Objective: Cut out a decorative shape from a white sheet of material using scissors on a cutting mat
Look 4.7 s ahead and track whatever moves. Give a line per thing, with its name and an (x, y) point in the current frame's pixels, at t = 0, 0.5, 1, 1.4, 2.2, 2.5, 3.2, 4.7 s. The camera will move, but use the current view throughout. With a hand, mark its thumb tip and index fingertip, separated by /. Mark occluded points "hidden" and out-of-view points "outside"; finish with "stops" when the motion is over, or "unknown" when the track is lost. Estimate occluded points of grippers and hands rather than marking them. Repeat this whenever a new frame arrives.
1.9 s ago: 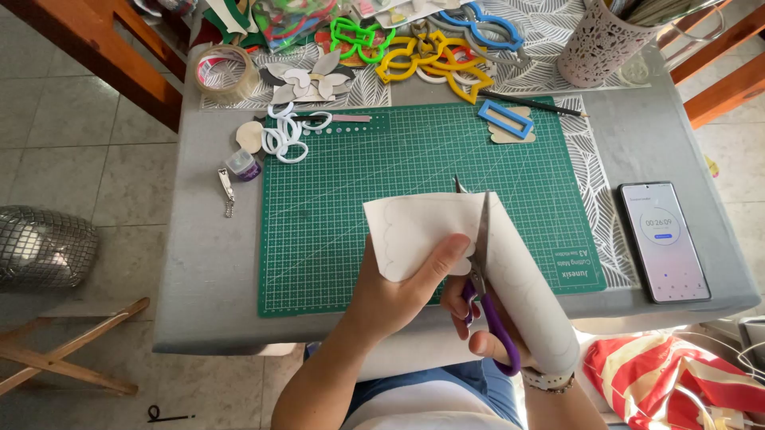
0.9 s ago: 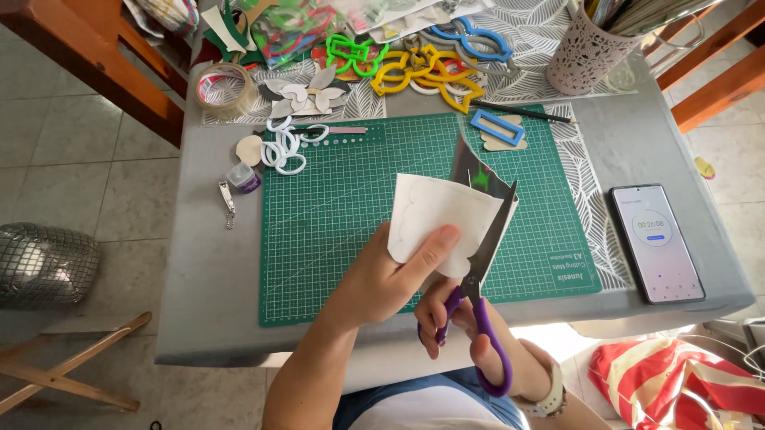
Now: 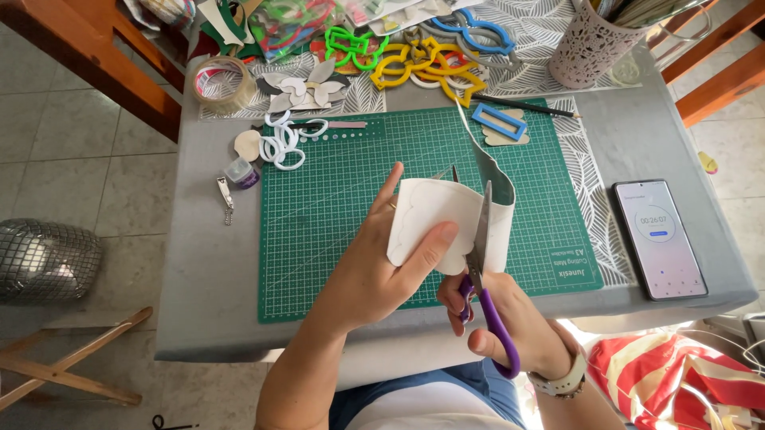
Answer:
purple-handled scissors: (476, 270) (475, 271) (477, 275) (475, 276) (443, 293) (449, 297) (445, 308) (449, 318)
white sheet with scalloped outline: (442, 221) (440, 222) (431, 225) (428, 231) (422, 272) (434, 276) (425, 288) (425, 299)
left hand: (453, 230)/(449, 246) (449, 231)/(447, 207) (451, 236)/(435, 215) (447, 233)/(442, 218) (427, 244)/(421, 225) (433, 255)/(420, 240) (425, 266)/(423, 254) (421, 275)/(418, 234)
right hand: (474, 339)/(466, 317) (482, 346)/(482, 321) (488, 343)/(488, 324) (487, 340)/(468, 325) (447, 340)/(426, 329) (446, 336)/(429, 327) (449, 341)/(427, 347) (444, 352)/(442, 353)

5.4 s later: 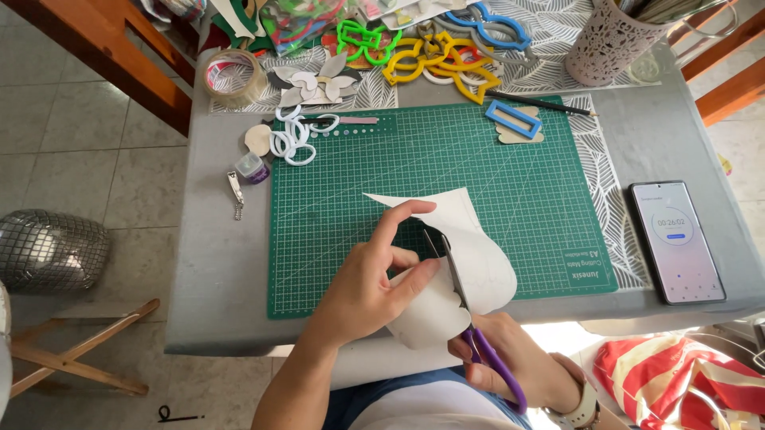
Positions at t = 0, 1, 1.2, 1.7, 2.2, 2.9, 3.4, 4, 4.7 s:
purple-handled scissors: (467, 318) (471, 276) (478, 277) (484, 273) (493, 277) (498, 274) (501, 274) (508, 275) (512, 278)
white sheet with scalloped outline: (433, 305) (428, 230) (430, 231) (429, 234) (436, 239) (447, 222) (447, 219) stops
left hand: (436, 263)/(434, 213) (470, 231)/(453, 265) (474, 239)/(457, 271) (478, 239)/(471, 261) (482, 249)/(476, 207) (488, 242)/(477, 186) (484, 238)/(479, 234) (487, 243)/(473, 225) (482, 239)/(461, 224)
right hand: (471, 373)/(479, 360) (450, 325)/(441, 312) (459, 335)/(444, 309) (467, 335)/(459, 310) (482, 345)/(467, 317) (500, 350)/(463, 313) (501, 343)/(486, 318) (515, 349)/(510, 322) (516, 345)/(524, 323)

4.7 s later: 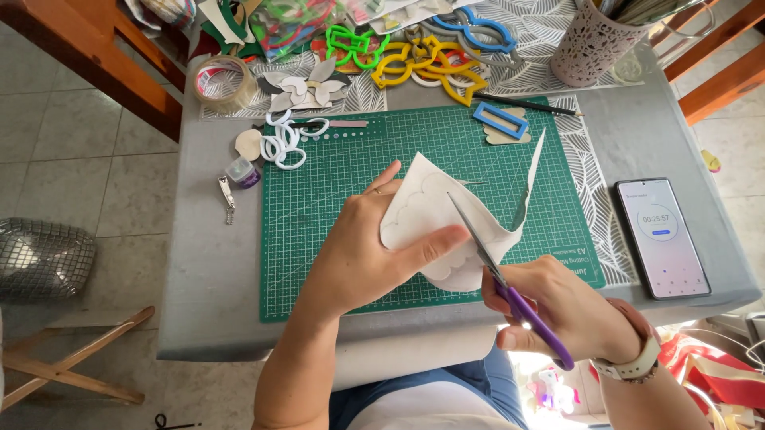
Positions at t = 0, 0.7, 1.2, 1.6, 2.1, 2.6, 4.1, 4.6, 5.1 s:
purple-handled scissors: (496, 275) (461, 277) (458, 302) (458, 311) (461, 312) (458, 310) (462, 307) (481, 258) (454, 268)
white sheet with scalloped outline: (433, 215) (427, 246) (441, 281) (447, 294) (450, 294) (442, 292) (426, 300) (439, 241) (404, 219)
left hand: (463, 236)/(445, 223) (386, 231)/(344, 172) (435, 248)/(425, 264) (438, 266)/(431, 277) (437, 264)/(431, 278) (427, 261)/(423, 278) (441, 266)/(438, 281) (466, 318)/(454, 293) (440, 218)/(432, 246)
right hand: (499, 340)/(510, 318) (458, 323)/(438, 308) (453, 331)/(415, 334) (452, 334)/(418, 337) (453, 339)/(415, 333) (451, 343)/(436, 340) (468, 352)/(477, 346) (452, 304)/(430, 310) (445, 330)/(429, 309)

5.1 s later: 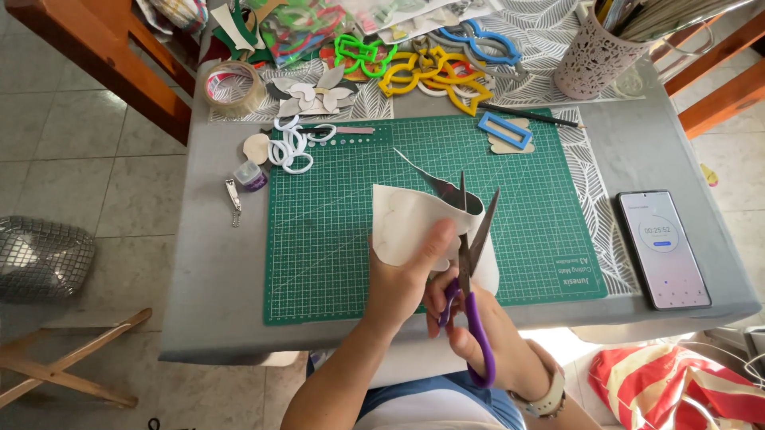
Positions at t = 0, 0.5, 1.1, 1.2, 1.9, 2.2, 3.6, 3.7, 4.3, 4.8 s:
purple-handled scissors: (465, 275) (477, 261) (484, 264) (486, 266) (494, 282) stops
white sheet with scalloped outline: (415, 225) (423, 225) (425, 223) (425, 223) (425, 226) (429, 226) (438, 235) (438, 235) (445, 243) (446, 242)
pointed white sheet offcut: hidden hidden hidden hidden (514, 250) (513, 253) (519, 242) (520, 241) (517, 235) (514, 228)
left hand: (451, 225)/(442, 252) (463, 227)/(458, 261) (462, 228)/(459, 234) (460, 231)/(458, 224) (465, 247)/(459, 241) (463, 244)/(458, 243) (470, 249)/(422, 273) (468, 249)/(417, 273) (469, 248)/(428, 274) (466, 246)/(427, 274)
right hand: (457, 336)/(438, 315) (466, 323)/(450, 307) (474, 326)/(468, 312) (476, 328)/(473, 314) (497, 349)/(504, 332) (495, 349)/(507, 335) (490, 350)/(505, 330) (488, 348)/(506, 332) (493, 351)/(494, 327) (475, 338)/(493, 328)

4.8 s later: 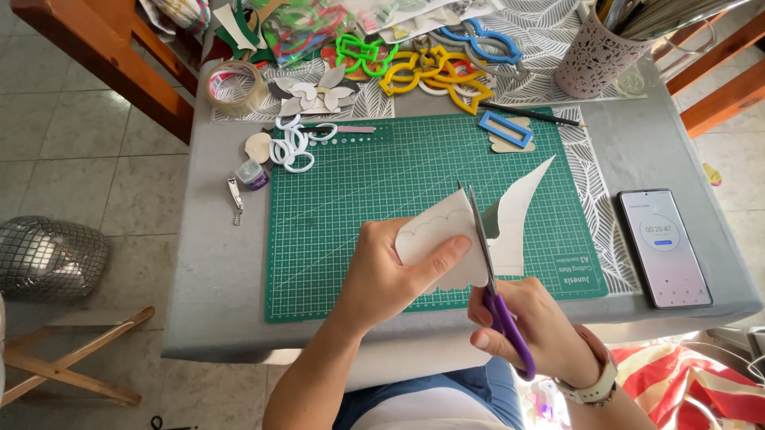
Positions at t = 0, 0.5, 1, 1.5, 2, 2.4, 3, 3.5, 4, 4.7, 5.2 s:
purple-handled scissors: (491, 282) (490, 280) (491, 276) (493, 276) (493, 276) (480, 267) (478, 263) (478, 263) (482, 266) (484, 267) (490, 269)
white sheet with scalloped outline: (445, 241) (448, 248) (452, 254) (450, 256) (441, 249) (441, 229) (438, 232) (431, 230) (436, 227) (440, 221) (446, 220)
left hand: (465, 245)/(426, 273) (468, 247)/(431, 274) (471, 253)/(427, 276) (470, 258)/(429, 280) (460, 252)/(433, 269) (459, 250)/(451, 235) (467, 241)/(450, 265) (462, 242)/(459, 255) (473, 242)/(447, 223) (468, 244)/(465, 252) (465, 250)/(456, 225)
right hand: (473, 337)/(492, 327) (480, 332)/(482, 316) (484, 335)/(469, 316) (486, 335)/(486, 318) (482, 332)/(489, 319) (449, 315)/(458, 305) (454, 323)/(439, 293) (462, 322)/(460, 306) (467, 330)/(449, 300) (476, 334)/(462, 302) (484, 338)/(490, 312)

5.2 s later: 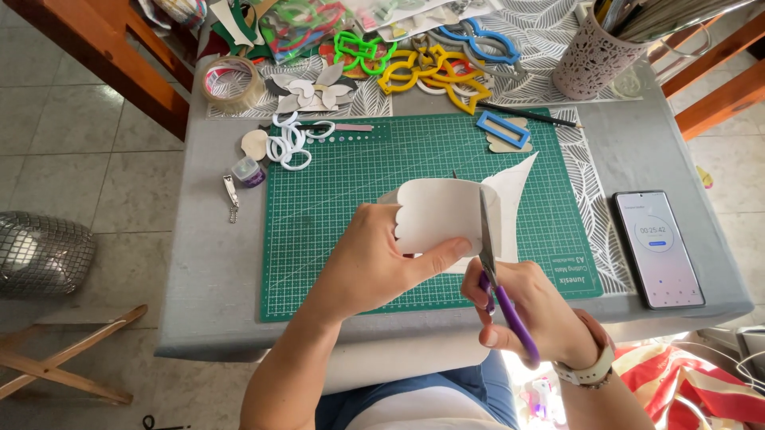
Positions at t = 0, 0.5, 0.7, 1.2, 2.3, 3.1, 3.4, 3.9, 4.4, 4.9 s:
purple-handled scissors: (489, 268) (499, 277) (500, 278) (505, 279) (476, 270) (485, 270) (486, 272) (493, 275) (505, 284) (510, 286)
white sheet with scalloped outline: (446, 219) (454, 218) (457, 216) (457, 218) (446, 240) (448, 243) (444, 244) (440, 244) (443, 243) (446, 240)
left hand: (465, 249)/(456, 224) (463, 256)/(408, 263) (463, 256)/(415, 264) (466, 251)/(432, 272) (469, 242)/(452, 245) (471, 244)/(458, 247) (471, 246)/(458, 239) (465, 253)/(446, 239) (465, 265)/(429, 245) (461, 260)/(430, 251)
right hand: (483, 336)/(489, 311) (501, 341)/(517, 315) (503, 341)/(519, 315) (509, 341)/(524, 318) (452, 325)/(431, 263) (470, 329)/(441, 274) (475, 331)/(461, 311) (493, 341)/(491, 320) (512, 350)/(517, 325) (526, 353)/(537, 328)

